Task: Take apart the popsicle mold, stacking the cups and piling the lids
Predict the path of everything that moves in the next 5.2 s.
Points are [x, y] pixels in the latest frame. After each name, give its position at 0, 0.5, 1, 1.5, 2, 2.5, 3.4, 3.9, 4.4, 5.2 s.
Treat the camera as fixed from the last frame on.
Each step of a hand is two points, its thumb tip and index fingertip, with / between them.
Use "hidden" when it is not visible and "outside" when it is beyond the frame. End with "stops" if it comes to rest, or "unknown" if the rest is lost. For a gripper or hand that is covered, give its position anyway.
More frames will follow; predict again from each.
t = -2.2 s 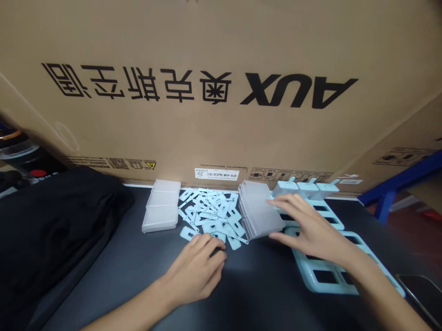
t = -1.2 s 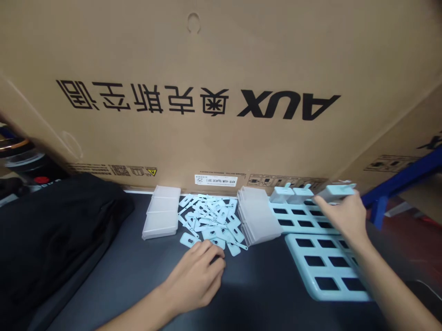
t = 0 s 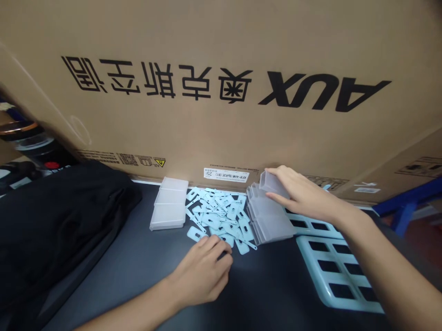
translucent popsicle cup: [274, 184] [267, 188] [267, 190] [267, 190] [267, 190] [267, 190] hidden hidden hidden hidden
translucent popsicle cup: [321, 201] [321, 201] [321, 201] [319, 202] [321, 202] [338, 197] [245, 201] [276, 199] [269, 197] [269, 197]
light blue popsicle lid: [324, 193] [324, 193] [324, 193] [323, 194] [325, 192] [340, 185] [231, 203] hidden hidden hidden
left hand: [227, 269]/[228, 266] [227, 267]/[229, 265] [227, 267]/[230, 266] [227, 268]/[231, 267] [227, 270]/[230, 269] [228, 269]/[230, 268] [225, 267]/[226, 265] [224, 267]/[226, 265] [225, 265]/[228, 263] [239, 269]/[240, 262]
right hand: [269, 193]/[265, 175] [271, 195]/[266, 186] unknown

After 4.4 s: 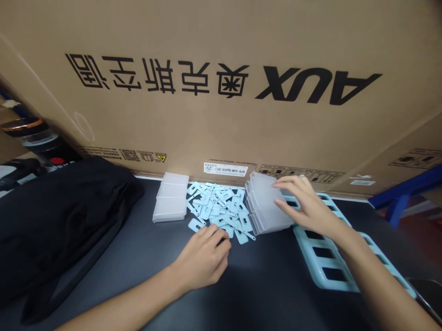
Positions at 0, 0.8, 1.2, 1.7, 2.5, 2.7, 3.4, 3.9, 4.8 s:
translucent popsicle cup: hidden [294, 192] [297, 193] [321, 183] [271, 193] [261, 202] [242, 212] [287, 227] [297, 229]
light blue popsicle lid: hidden [297, 182] [300, 182] [324, 170] [256, 188] [222, 193] hidden hidden hidden
black smartphone: [440, 305] [440, 305] [440, 305] hidden hidden hidden hidden hidden outside
left hand: [225, 252]/[227, 250] [237, 254]/[238, 248] [249, 273]/[257, 253] [247, 239]/[243, 228] [225, 174]/[221, 177] [221, 185]/[216, 184] [221, 196]/[214, 192] [258, 233]/[254, 204] outside
right hand: [279, 200]/[276, 188] [286, 191]/[300, 195] [290, 194]/[305, 194] [313, 188]/[324, 181] [259, 212]/[270, 182] [253, 225]/[259, 193] [228, 239]/[232, 203] [309, 255]/[303, 222] outside

